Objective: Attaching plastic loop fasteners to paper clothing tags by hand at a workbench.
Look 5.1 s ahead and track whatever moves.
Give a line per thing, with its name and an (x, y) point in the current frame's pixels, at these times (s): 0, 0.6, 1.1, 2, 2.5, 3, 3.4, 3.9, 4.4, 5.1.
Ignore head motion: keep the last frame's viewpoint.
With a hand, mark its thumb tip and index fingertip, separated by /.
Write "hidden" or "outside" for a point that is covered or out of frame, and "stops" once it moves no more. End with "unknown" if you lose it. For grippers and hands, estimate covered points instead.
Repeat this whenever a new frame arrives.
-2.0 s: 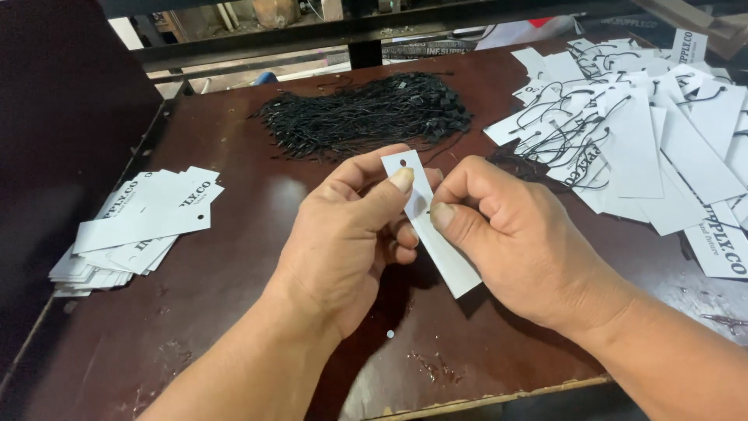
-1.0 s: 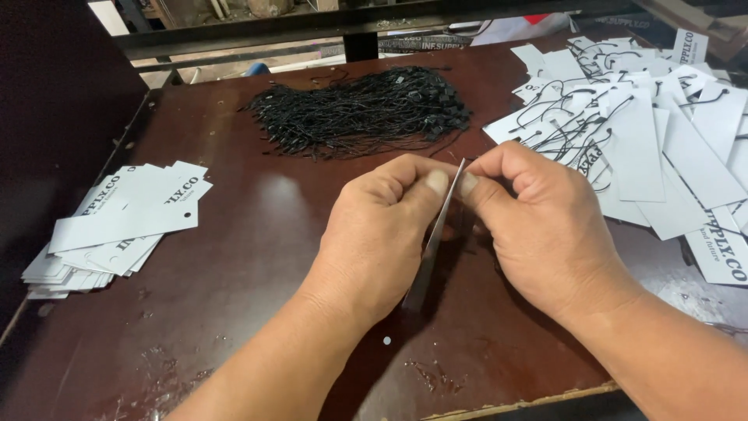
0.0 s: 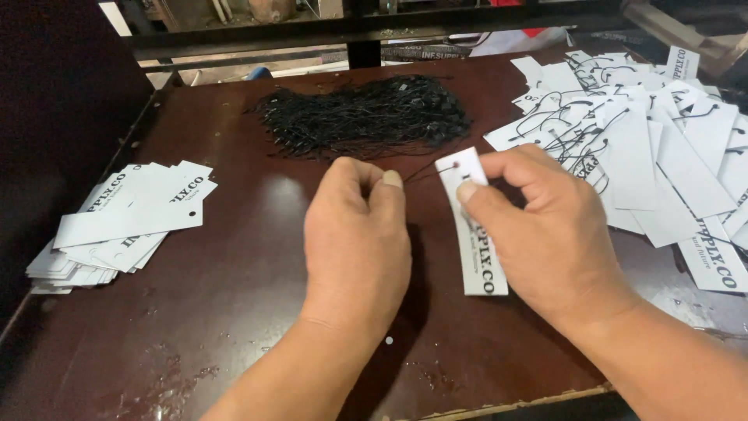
white paper clothing tag: (472, 222) (546, 183) (571, 179) (623, 171) stops
white paper clothing tag: (131, 221) (131, 221) (131, 221) (131, 221) (131, 221) (131, 221) (131, 221) (131, 221) (131, 221) (147, 206)
black string loop fastener: (421, 172) (530, 134) (556, 132) (603, 128) stops
black string loop fastener: (448, 152) (448, 152) (448, 152) (399, 179) (393, 171) (420, 154) (394, 159) (382, 193) (380, 203) (376, 210)
left hand: (385, 180)/(388, 203) (304, 213)/(301, 234) (307, 220)/(308, 235) (384, 217)/(371, 217) (369, 215)/(368, 215) (412, 179)/(405, 134) (287, 188)/(300, 202) (370, 189)/(384, 158) (306, 200)/(321, 180) (173, 208)/(156, 183)
right hand: (470, 191)/(460, 198) (563, 162)/(573, 127) (552, 134)/(538, 119) (477, 158)/(467, 143) (458, 151)/(458, 164) (443, 151)/(452, 154) (523, 137)/(525, 152) (387, 194)/(364, 166) (391, 204)/(401, 221) (394, 209)/(403, 228)

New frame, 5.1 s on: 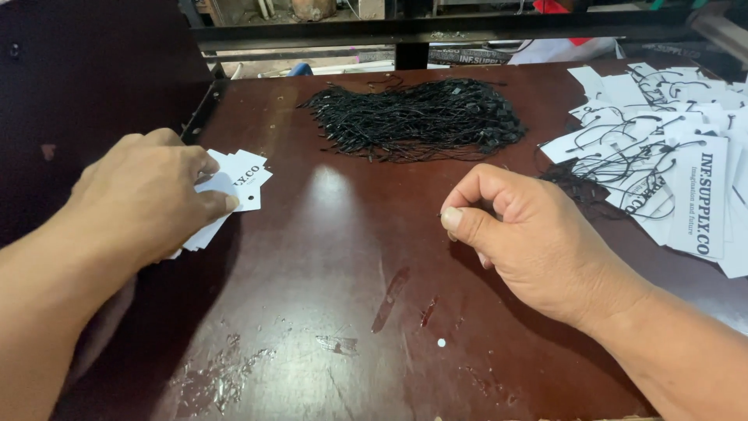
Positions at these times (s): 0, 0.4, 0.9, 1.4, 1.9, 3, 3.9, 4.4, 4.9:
white paper clothing tag: (210, 193) (217, 203) (422, 224) (461, 254) (453, 251) (526, 209) (667, 190) (672, 187) (672, 187)
black string loop fastener: (441, 215) (441, 216) (460, 199) (474, 189) hidden (424, 171) hidden hidden hidden
left hand: (233, 196)/(216, 171) (239, 197)/(202, 199) (406, 204)/(420, 188) (455, 239)/(495, 205) (455, 230)/(486, 198) (313, 187)/(323, 203) (395, 188)/(400, 187) (415, 180)/(408, 184) (412, 178)/(408, 188)
right hand: (450, 216)/(458, 235) (450, 215)/(457, 235) (470, 203)/(468, 217) (488, 192)/(483, 207) (481, 194)/(477, 213) (533, 173)/(527, 174) (675, 138)/(716, 89) (524, 153)/(509, 145) (526, 151)/(507, 152)

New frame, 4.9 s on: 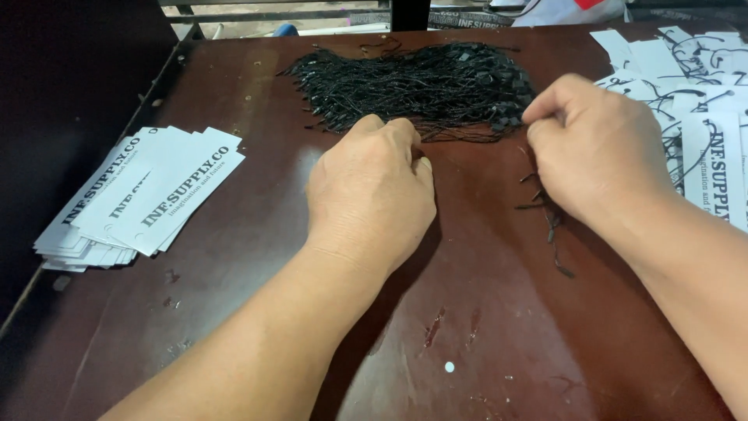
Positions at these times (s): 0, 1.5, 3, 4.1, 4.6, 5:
white paper clothing tag: (183, 196) (183, 196) (183, 196) (183, 196) (183, 196) (114, 161)
black string loop fastener: hidden (498, 133) (511, 123) (437, 220) (434, 204) (431, 209)
left hand: (413, 160)/(409, 172) (412, 161)/(412, 168) (430, 106)/(437, 115) (442, 185)/(428, 118) (238, 182)/(207, 156) (136, 179)/(116, 184)
right hand: (546, 128)/(523, 129) (541, 118)/(524, 114) (591, 136)/(589, 132) (425, 231)/(426, 234) (445, 206)/(452, 229) (445, 213)/(450, 234)

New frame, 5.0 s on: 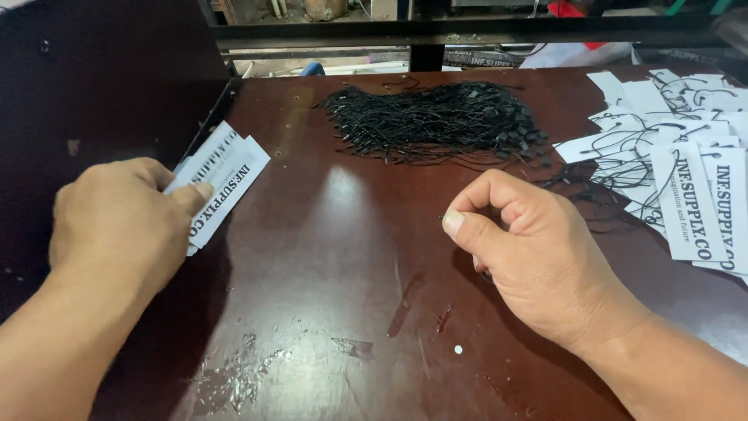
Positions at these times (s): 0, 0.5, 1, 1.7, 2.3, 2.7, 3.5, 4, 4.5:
white paper clothing tag: (196, 172) (218, 148) (439, 204) (476, 237) (480, 257) (485, 256) (497, 265) (571, 218) (600, 219)
black string loop fastener: (442, 218) (444, 217) (461, 203) (487, 184) (477, 195) (479, 194) (460, 178) (449, 168) (572, 165)
left hand: (202, 189)/(183, 193) (200, 180)/(209, 167) (395, 160)/(395, 159) (469, 184)/(480, 189) (474, 200)/(492, 210) (472, 190)/(488, 213) (452, 194)/(450, 207) (328, 169)/(340, 189) (335, 192)/(351, 208)
right hand: (454, 221)/(458, 238) (456, 218)/(460, 236) (466, 207)/(470, 225) (496, 185)/(497, 202) (486, 200)/(490, 218) (486, 197)/(492, 219) (474, 206)/(465, 224) (575, 173)/(572, 184) (616, 179)/(620, 168)

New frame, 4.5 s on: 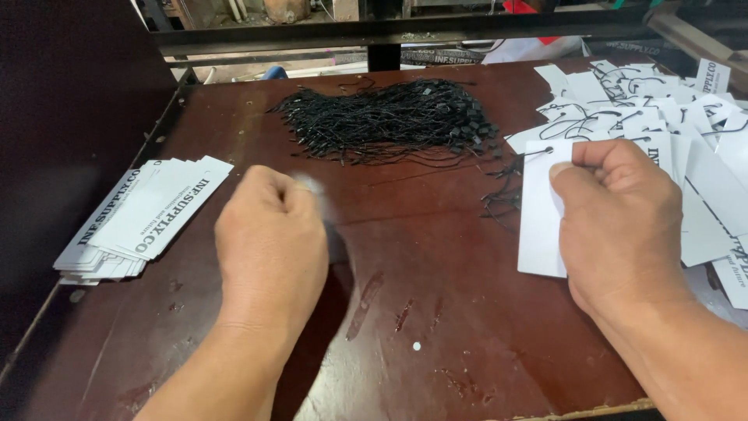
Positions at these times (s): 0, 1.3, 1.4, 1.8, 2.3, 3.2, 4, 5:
black string loop fastener: hidden hidden (485, 156) (495, 145) (506, 170) (457, 168) (431, 231) (451, 221)
left hand: (287, 198)/(305, 214) (326, 209)/(334, 226) (327, 208)/(334, 226) (337, 206)/(343, 218) (489, 178)/(497, 173) (370, 169)/(376, 175) (420, 217)/(429, 191) (138, 216)/(127, 219)
right hand: (560, 169)/(563, 158) (519, 135)/(509, 139) (505, 144)/(504, 152) (521, 127)/(521, 138) (535, 174)/(533, 172) (564, 182)/(548, 171) (432, 243)/(432, 242) (462, 223)/(454, 236)

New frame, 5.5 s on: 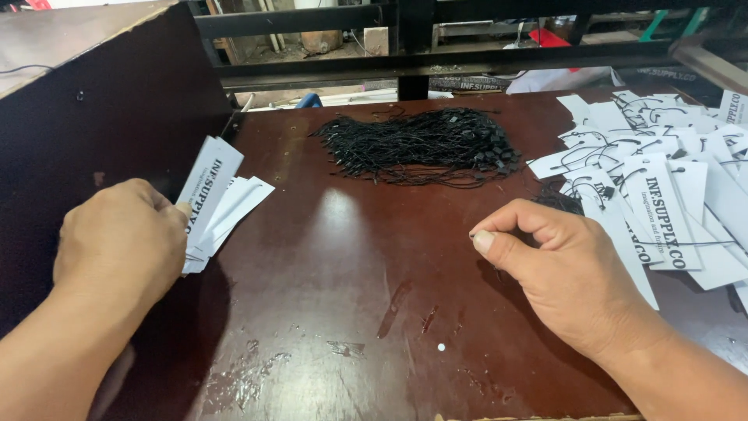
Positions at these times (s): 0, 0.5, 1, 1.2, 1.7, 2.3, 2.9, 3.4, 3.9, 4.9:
white paper clothing tag: (203, 199) (193, 175) (470, 251) (477, 262) (459, 271) (492, 278) (496, 280) (520, 266) (576, 234) hidden
black string loop fastener: (471, 236) (472, 235) (490, 220) (490, 219) (491, 213) (492, 214) (487, 216) (504, 208) (521, 201) hidden
left hand: (183, 205)/(176, 222) (180, 200)/(186, 209) (444, 277)/(467, 245) (457, 251)/(473, 240) (467, 230)/(484, 220) (486, 224)/(494, 228) (480, 225)/(493, 223) (467, 218)/(469, 237) (437, 221)/(435, 243) (429, 218)/(431, 225)
right hand: (481, 238)/(475, 251) (482, 237)/(476, 249) (495, 223)/(488, 228) (494, 221)/(492, 235) (495, 219)/(491, 227) (503, 217)/(500, 222) (497, 223)/(499, 231) (498, 234)/(480, 246) (586, 191)/(573, 181) (481, 169)/(481, 177)

